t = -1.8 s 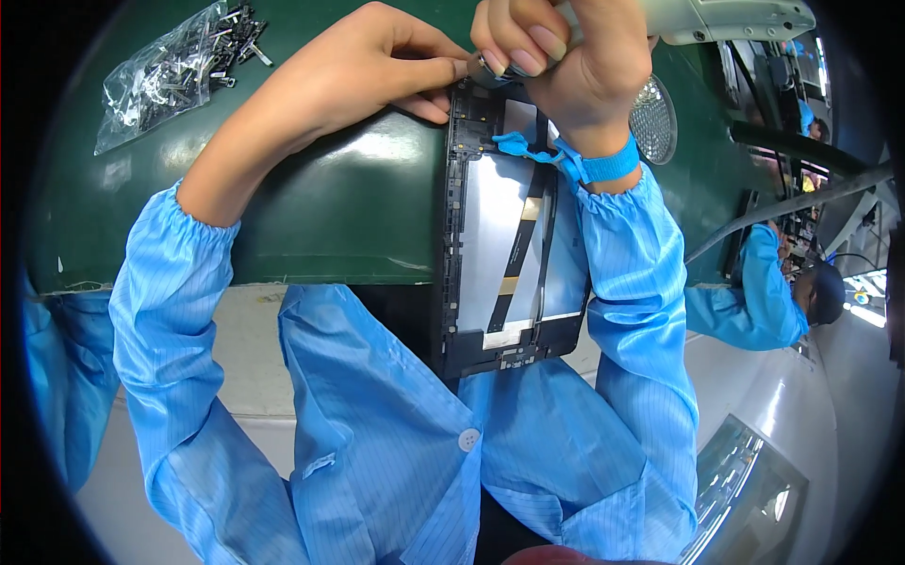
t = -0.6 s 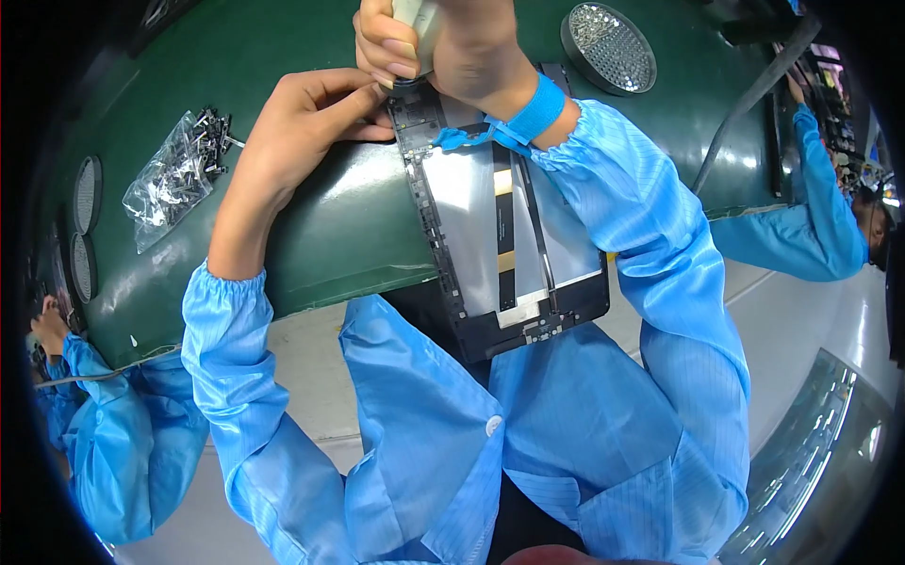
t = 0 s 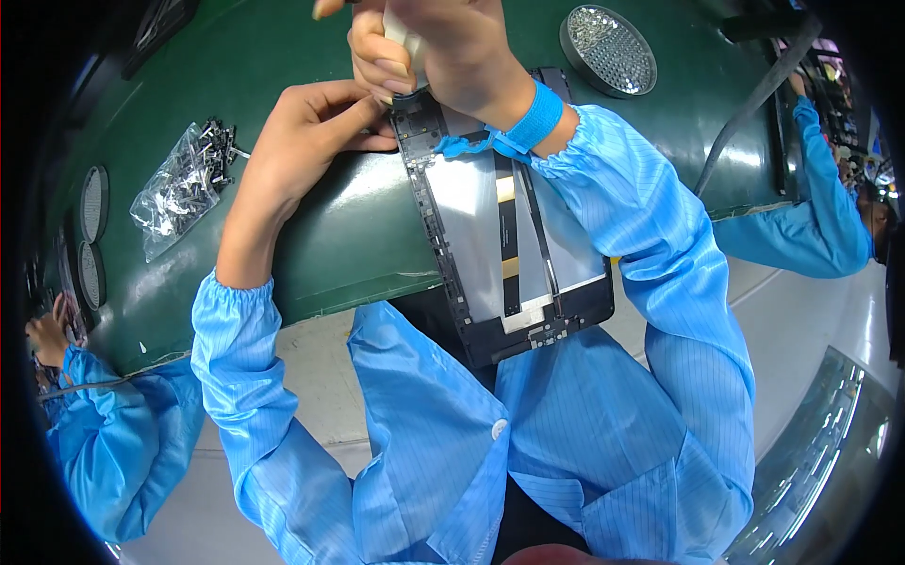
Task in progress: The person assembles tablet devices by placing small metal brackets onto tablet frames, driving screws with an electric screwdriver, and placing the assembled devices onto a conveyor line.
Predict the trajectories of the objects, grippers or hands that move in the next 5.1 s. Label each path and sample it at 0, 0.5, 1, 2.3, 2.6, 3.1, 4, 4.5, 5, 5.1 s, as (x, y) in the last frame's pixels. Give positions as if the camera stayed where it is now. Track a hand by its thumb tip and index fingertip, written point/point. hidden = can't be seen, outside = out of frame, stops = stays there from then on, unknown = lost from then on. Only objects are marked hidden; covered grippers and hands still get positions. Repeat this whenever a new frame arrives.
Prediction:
pale green electric screwdriver: (402, 31) (392, 27) (394, 7) outside outside outside (747, 54) (739, 40) (765, 56) (768, 59)
black tablet frame with silver panel: (506, 223) (505, 225) (505, 223) (496, 225) (520, 223) (446, 124) outside stops
black tablet frame with silver panel: hidden hidden hidden hidden hidden hidden outside outside (438, 148) (449, 158)
left hand: (381, 100)/(391, 112) (378, 102)/(393, 107) (374, 105)/(390, 105) (355, 105)/(367, 104) (459, 282)/(420, 193) (442, 272)/(396, 186) outside outside (383, 201)/(353, 193) (327, 197)/(307, 197)
right hand: outside outside/(316, 31) (295, 10)/(299, 23) (304, 7)/(313, 24) (314, 8)/(321, 9) outside (712, 28)/(702, 15) (706, 26)/(698, 13) (717, 30)/(704, 13) (720, 33)/(706, 15)

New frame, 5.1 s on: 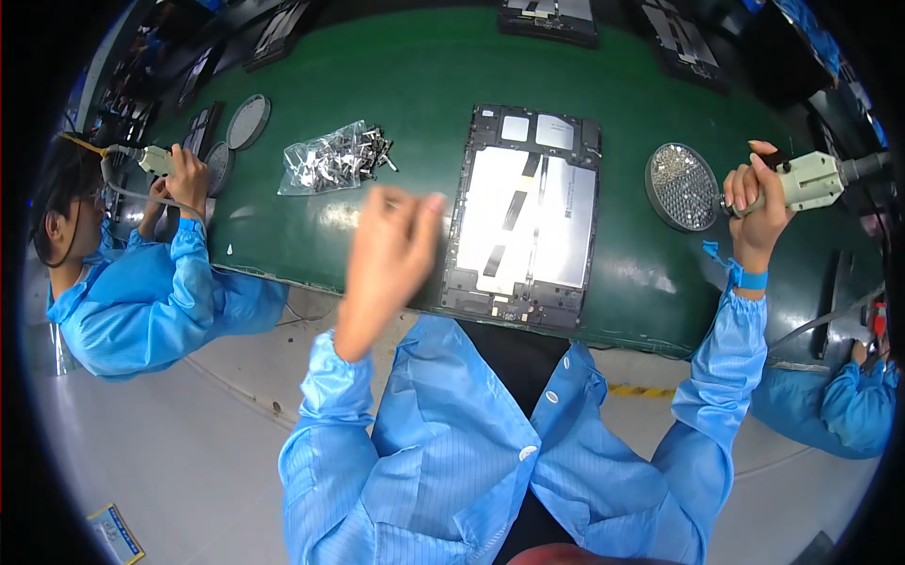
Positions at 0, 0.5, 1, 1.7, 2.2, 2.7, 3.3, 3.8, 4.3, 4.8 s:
pale green electric screwdriver: (799, 185) (795, 180) (778, 186) (774, 189) (773, 193) (776, 179) (801, 196) (765, 145) (601, 51) (571, 50)
black tablet frame with silver panel: (523, 215) (523, 215) (523, 215) (523, 215) (523, 215) (523, 215) (523, 215) (520, 212) (548, 252) (548, 257)
small metal bracket: hidden hidden hidden (444, 62) (444, 70) (459, 75) (493, 100) (476, 101) (509, 133) (511, 145)
left hand: (438, 206)/(425, 201) (379, 153)/(376, 144) (376, 158)/(363, 151) (434, 71)/(436, 64) (432, 79)/(433, 64) (445, 82)/(451, 76) (483, 102)/(485, 96) (467, 104)/(471, 101) (500, 130)/(507, 136) (503, 142)/(512, 149)
right hand: (759, 160)/(751, 143) (750, 160)/(741, 139) (743, 159)/(740, 145) (739, 158)/(731, 155) (737, 158)/(730, 163) (736, 157)/(722, 134) (762, 173)/(736, 140) (708, 140)/(700, 131) (534, 44)/(531, 43) (501, 53)/(490, 63)

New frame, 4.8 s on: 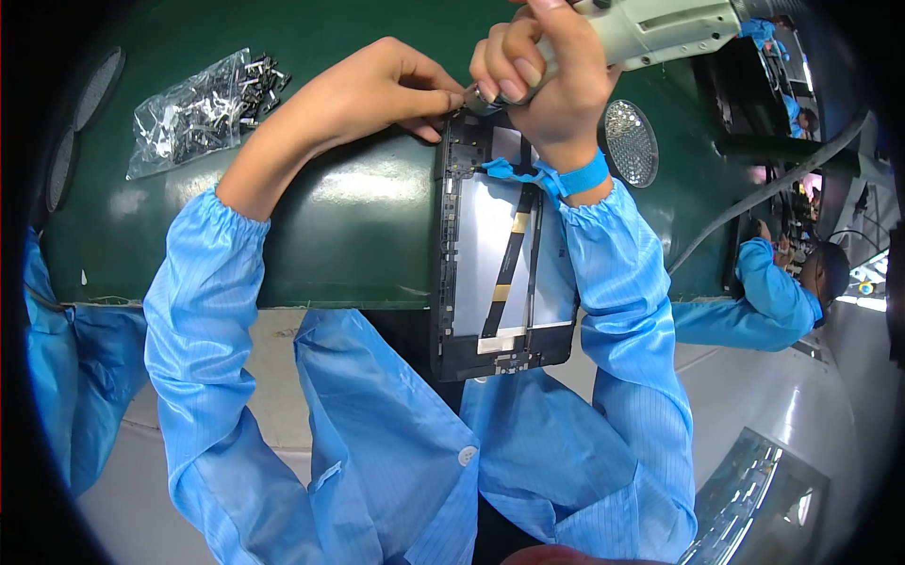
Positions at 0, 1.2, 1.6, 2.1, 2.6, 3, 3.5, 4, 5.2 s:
pale green electric screwdriver: (651, 31) (621, 44) (600, 34) (676, 43) (758, 143) (747, 138) (753, 168) (737, 158) (743, 159)
black tablet frame with silver panel: (506, 247) (499, 253) (506, 262) (526, 251) (608, 76) (674, 19) outside stops
black tablet frame with silver panel: outside outside outside outside outside outside outside outside (461, 157)
left hand: (459, 101)/(460, 109) (468, 100)/(459, 118) (453, 99)/(452, 109) (486, 371)/(497, 295) (426, 168)/(467, 77) (540, 53)/outside outside outside (285, 58)/(264, 54)
right hand: outside outside/(514, 13) outside (580, 12)/(567, 10) (725, 109)/(719, 99) (710, 108)/(706, 100) (729, 136)/(728, 123) (700, 122)/(698, 110) (706, 130)/(699, 111)

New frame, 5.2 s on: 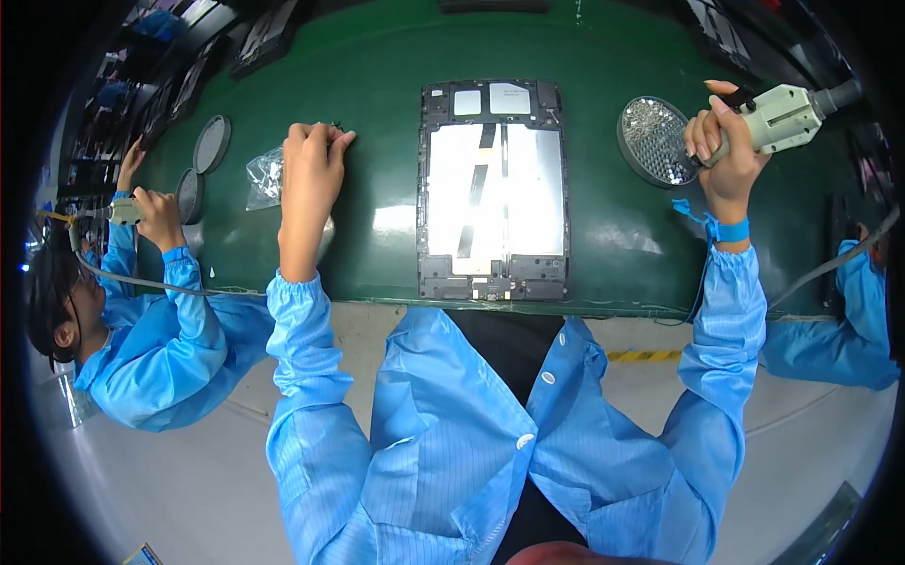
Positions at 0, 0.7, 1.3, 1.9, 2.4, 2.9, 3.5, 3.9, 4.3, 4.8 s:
pale green electric screwdriver: (771, 123) (770, 121) (778, 129) (770, 119) (767, 122) (779, 144) (770, 96) (473, 10) (459, 14) (454, 19)
black tablet frame with silver panel: (493, 191) (493, 191) (493, 191) (496, 190) (498, 190) (503, 202) (495, 195) (508, 217) stops
small metal bracket: hidden (412, 63) (434, 82) (421, 89) (421, 89) (423, 93) (426, 90) (450, 116) stops
left hand: (351, 134)/(336, 133) (405, 62)/(415, 58) (422, 86)/(425, 78) (414, 90)/(417, 95) (413, 91)/(417, 92) (416, 98)/(420, 98) (418, 92)/(427, 90) (439, 113)/(451, 112) (443, 114)/(456, 114) (440, 110)/(450, 119)
right hand: (718, 103)/(706, 84) (718, 104)/(704, 82) (730, 108)/(716, 86) (717, 92)/(708, 82) (713, 102)/(699, 86) (723, 121)/(709, 104) (702, 72)/(683, 53) (410, 35)/(404, 37) (418, 34)/(408, 42) (417, 34)/(405, 44)

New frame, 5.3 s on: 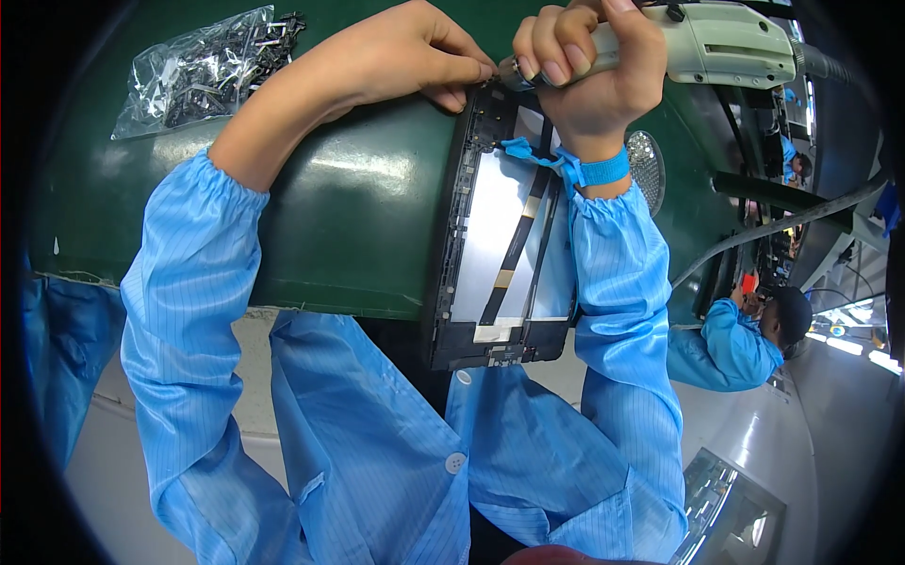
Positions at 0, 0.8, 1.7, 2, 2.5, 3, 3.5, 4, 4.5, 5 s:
pale green electric screwdriver: (702, 46) (701, 47) (699, 46) (697, 42) (693, 43) (687, 44) (677, 36) (680, 40) stops

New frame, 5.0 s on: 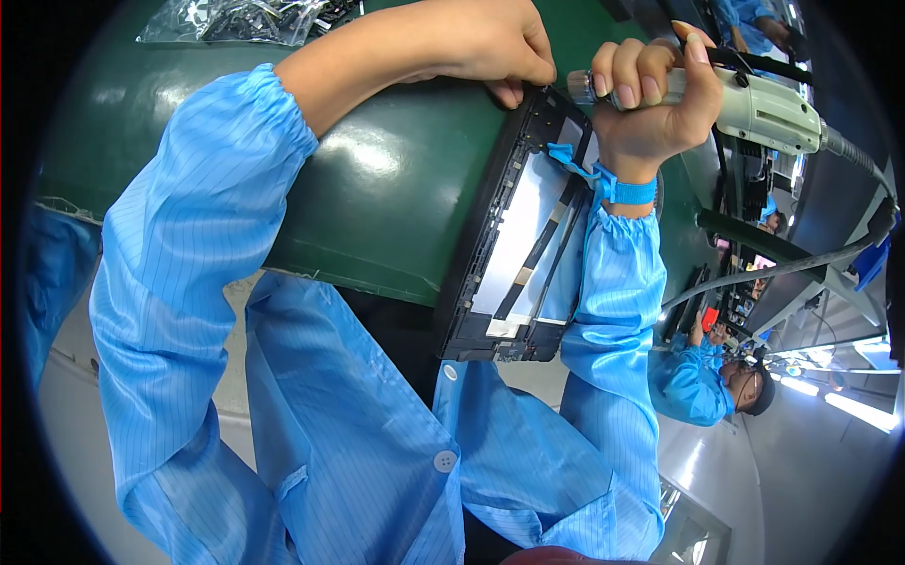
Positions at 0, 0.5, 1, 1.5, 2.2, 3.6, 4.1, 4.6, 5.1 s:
pale green electric screwdriver: (747, 109) (745, 104) (698, 106) (700, 79) (767, 217) (728, 252) (735, 255) stops
black tablet frame with silver panel: (526, 234) (524, 235) (539, 240) (546, 233) (650, 154) (765, 89) stops
black tablet frame with silver panel: hidden hidden hidden hidden outside outside (529, 166) stops
left hand: (554, 77)/(544, 86) (556, 83)/(542, 93) (548, 83)/(528, 91) (555, 83)/(545, 76) (515, 211)/(555, 132) outside (483, 101)/(420, 80) outside outside
right hand: (711, 57)/(669, 20) (711, 48)/(667, 11) (682, 18)/(665, 36) (672, 17)/(663, 9) (753, 181)/(752, 172) (717, 221)/(718, 209) stops

